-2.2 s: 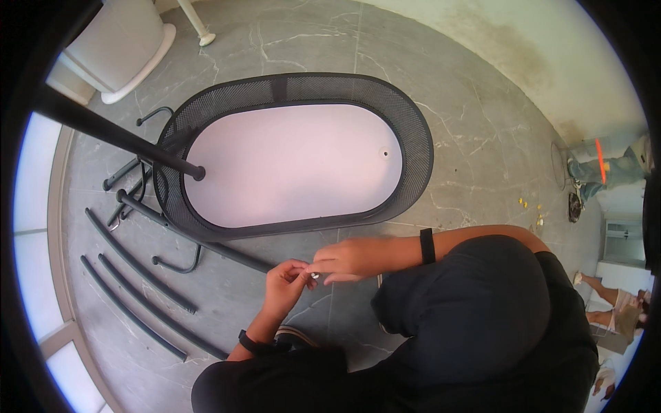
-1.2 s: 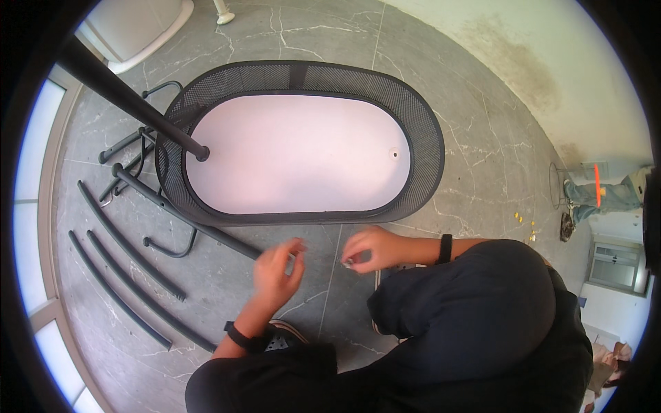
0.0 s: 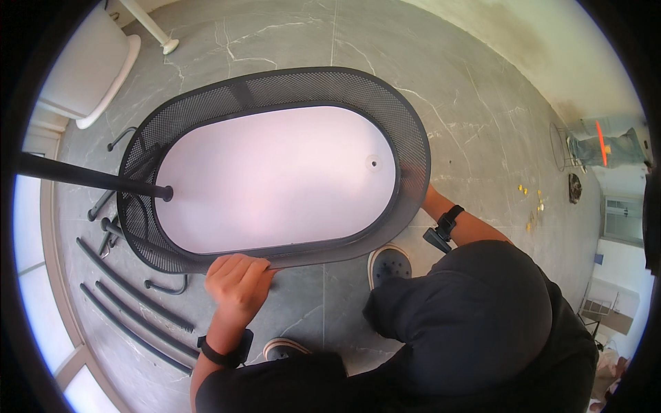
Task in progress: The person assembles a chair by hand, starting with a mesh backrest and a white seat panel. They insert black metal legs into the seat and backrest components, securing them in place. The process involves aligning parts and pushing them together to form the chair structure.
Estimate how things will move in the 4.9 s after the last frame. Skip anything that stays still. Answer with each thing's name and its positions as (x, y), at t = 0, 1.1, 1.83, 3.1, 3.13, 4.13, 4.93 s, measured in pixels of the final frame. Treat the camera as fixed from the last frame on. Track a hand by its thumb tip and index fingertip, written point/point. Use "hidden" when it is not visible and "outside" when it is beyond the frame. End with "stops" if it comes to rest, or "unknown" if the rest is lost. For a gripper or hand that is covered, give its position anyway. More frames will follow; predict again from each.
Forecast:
oval black mesh basket with white panel: (275, 173) (282, 175) (275, 177) (252, 180) stops
small silver bolt: hidden (377, 168) (375, 167) (363, 161) stops
curved black metal tube: (129, 332) (129, 332) (129, 332) (129, 332) (129, 332) (114, 351) (368, 205)
left hand: (269, 269)/(264, 268) (253, 275)/(248, 272) (265, 272)/(259, 270) (255, 286)/(238, 281) (241, 292)/(221, 287) (186, 343)/(191, 347) (266, 310)/(248, 305)
right hand: (391, 174)/(387, 166) (381, 154)/(365, 154) (396, 157)/(378, 153) (394, 151)/(391, 139) (385, 163)/(381, 152) (330, 225)/(319, 229) (319, 301)/(257, 252)

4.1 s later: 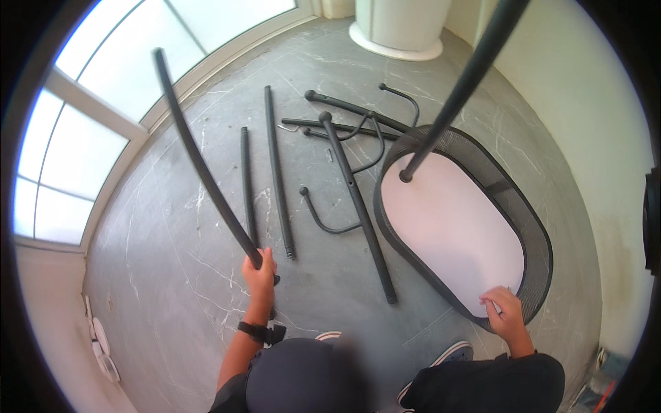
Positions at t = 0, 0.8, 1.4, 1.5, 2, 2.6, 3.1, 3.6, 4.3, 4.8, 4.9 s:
curved black metal tube: (198, 167) (498, 312) (595, 303) (594, 305) (573, 321) (578, 316) (583, 308) (583, 313) (586, 312) (587, 308) (588, 315)
left hand: (270, 250)/(269, 256) (370, 305)/(368, 290) (417, 282)/(432, 268) (420, 275)/(430, 266) (413, 270)/(421, 266) stops
right hand: (491, 301)/(487, 298) (478, 334)/(488, 278) (618, 295)/(615, 299) (609, 299)/(607, 302) (590, 319)/(590, 318) (594, 312)/(592, 312) (586, 312)/(592, 300) (574, 311)/(586, 296) (566, 302)/(582, 286) (561, 303)/(584, 283) (561, 305)/(585, 285)

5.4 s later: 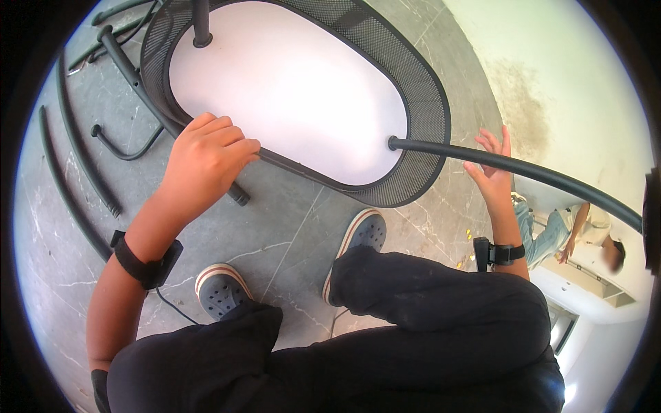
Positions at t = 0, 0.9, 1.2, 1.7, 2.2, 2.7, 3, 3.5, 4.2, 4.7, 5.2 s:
right hand: (470, 156)/(504, 127) (469, 154)/(500, 125) (467, 154)/(495, 125) (473, 152)/(497, 125) (466, 154)/(486, 125) (462, 155)/(483, 128) (463, 152)/(487, 126) (460, 150)/(483, 123) (456, 153)/(471, 132) (454, 150)/(462, 137) (453, 157)/(461, 140)

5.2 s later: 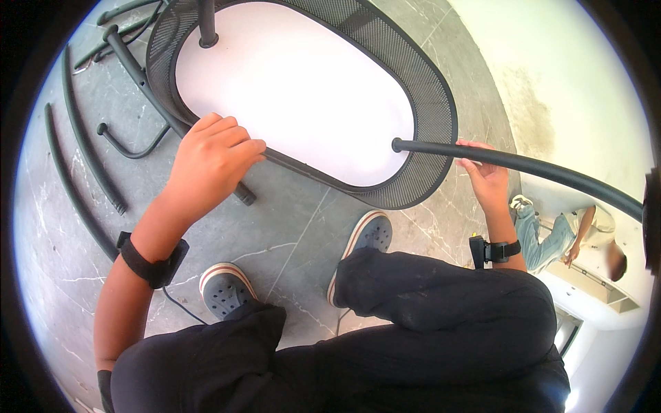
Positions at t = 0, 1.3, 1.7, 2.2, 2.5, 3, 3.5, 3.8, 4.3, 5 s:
right hand: (461, 159)/(469, 142) (464, 157)/(468, 143) (472, 156)/(478, 138) (584, 168)/(571, 184) (577, 144)/(569, 170) (565, 163)/(554, 162) (563, 148)/(553, 164) (562, 140)/(553, 156) (560, 155)/(550, 152) (547, 140)/(543, 158)

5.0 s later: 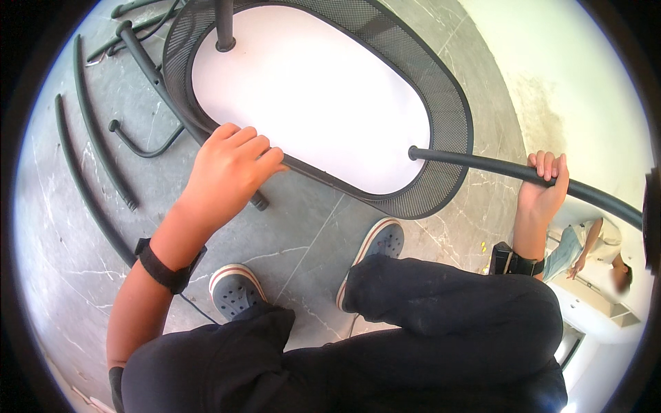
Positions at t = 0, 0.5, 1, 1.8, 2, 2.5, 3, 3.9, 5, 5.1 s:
oval black mesh basket with white panel: (314, 98) (312, 101) (313, 99) (311, 102) (318, 94) (336, 99) (348, 115) stops
curved black metal tube: (532, 174) (529, 177) (530, 178) (535, 174) (532, 166) (531, 157) (549, 153) stops
curved black metal tube: (95, 129) (95, 129) (95, 129) (95, 129) (95, 129) (95, 129) (95, 129) (99, 195) outside outside
curved black metal tube: (94, 206) (94, 206) (94, 206) (94, 206) (94, 206) (94, 206) (94, 206) (116, 260) outside outside
left hand: (275, 169)/(268, 161) (276, 169)/(267, 163) (272, 168)/(260, 158) (279, 166)/(262, 155) (299, 165)/(280, 156) (327, 201)/(322, 197) (185, 145)/(175, 139) (151, 283)/(132, 276) outside outside
right hand: (559, 157)/(554, 174) (522, 149)/(518, 167) (489, 154)/(491, 167) (492, 143)/(495, 162) (498, 138)/(500, 153) (506, 127)/(505, 136) (398, 155)/(396, 145) (368, 209)/(366, 192) (490, 342)/(481, 313) (484, 393)/(470, 376)

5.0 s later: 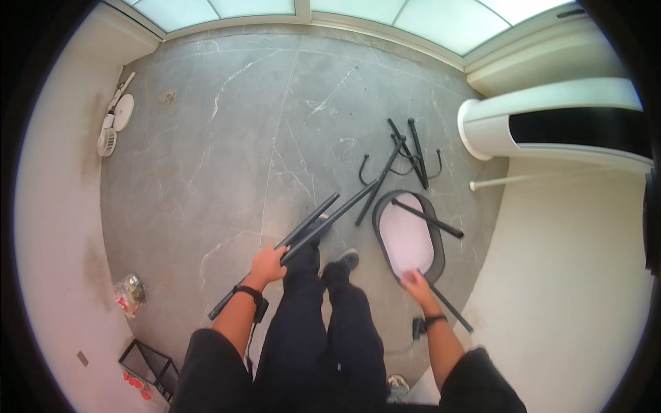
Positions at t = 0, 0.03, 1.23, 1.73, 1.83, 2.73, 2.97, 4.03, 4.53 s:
curved black metal tube: (330, 221) (335, 222) (494, 398) (478, 393) (479, 391) (477, 386) (480, 386) (511, 370) (514, 374)
curved black metal tube: (277, 250) (275, 255) (300, 218) (330, 230) (328, 238) (337, 245) (326, 244) (314, 239) (340, 230)
left hand: (282, 266)/(285, 252) (282, 270)/(285, 256) (287, 223)/(273, 217) (309, 235)/(290, 235) (308, 243)/(289, 241) (320, 247)/(306, 241) (312, 246)/(297, 240) (301, 240)/(288, 231) (322, 228)/(311, 218)
right hand: (401, 280)/(404, 273) (398, 280)/(401, 269) (494, 368)/(496, 366) (479, 365)/(483, 364) (480, 364)/(483, 362) (480, 356)/(484, 356) (481, 355)/(485, 355) (502, 351)/(503, 354) (513, 363)/(519, 368)

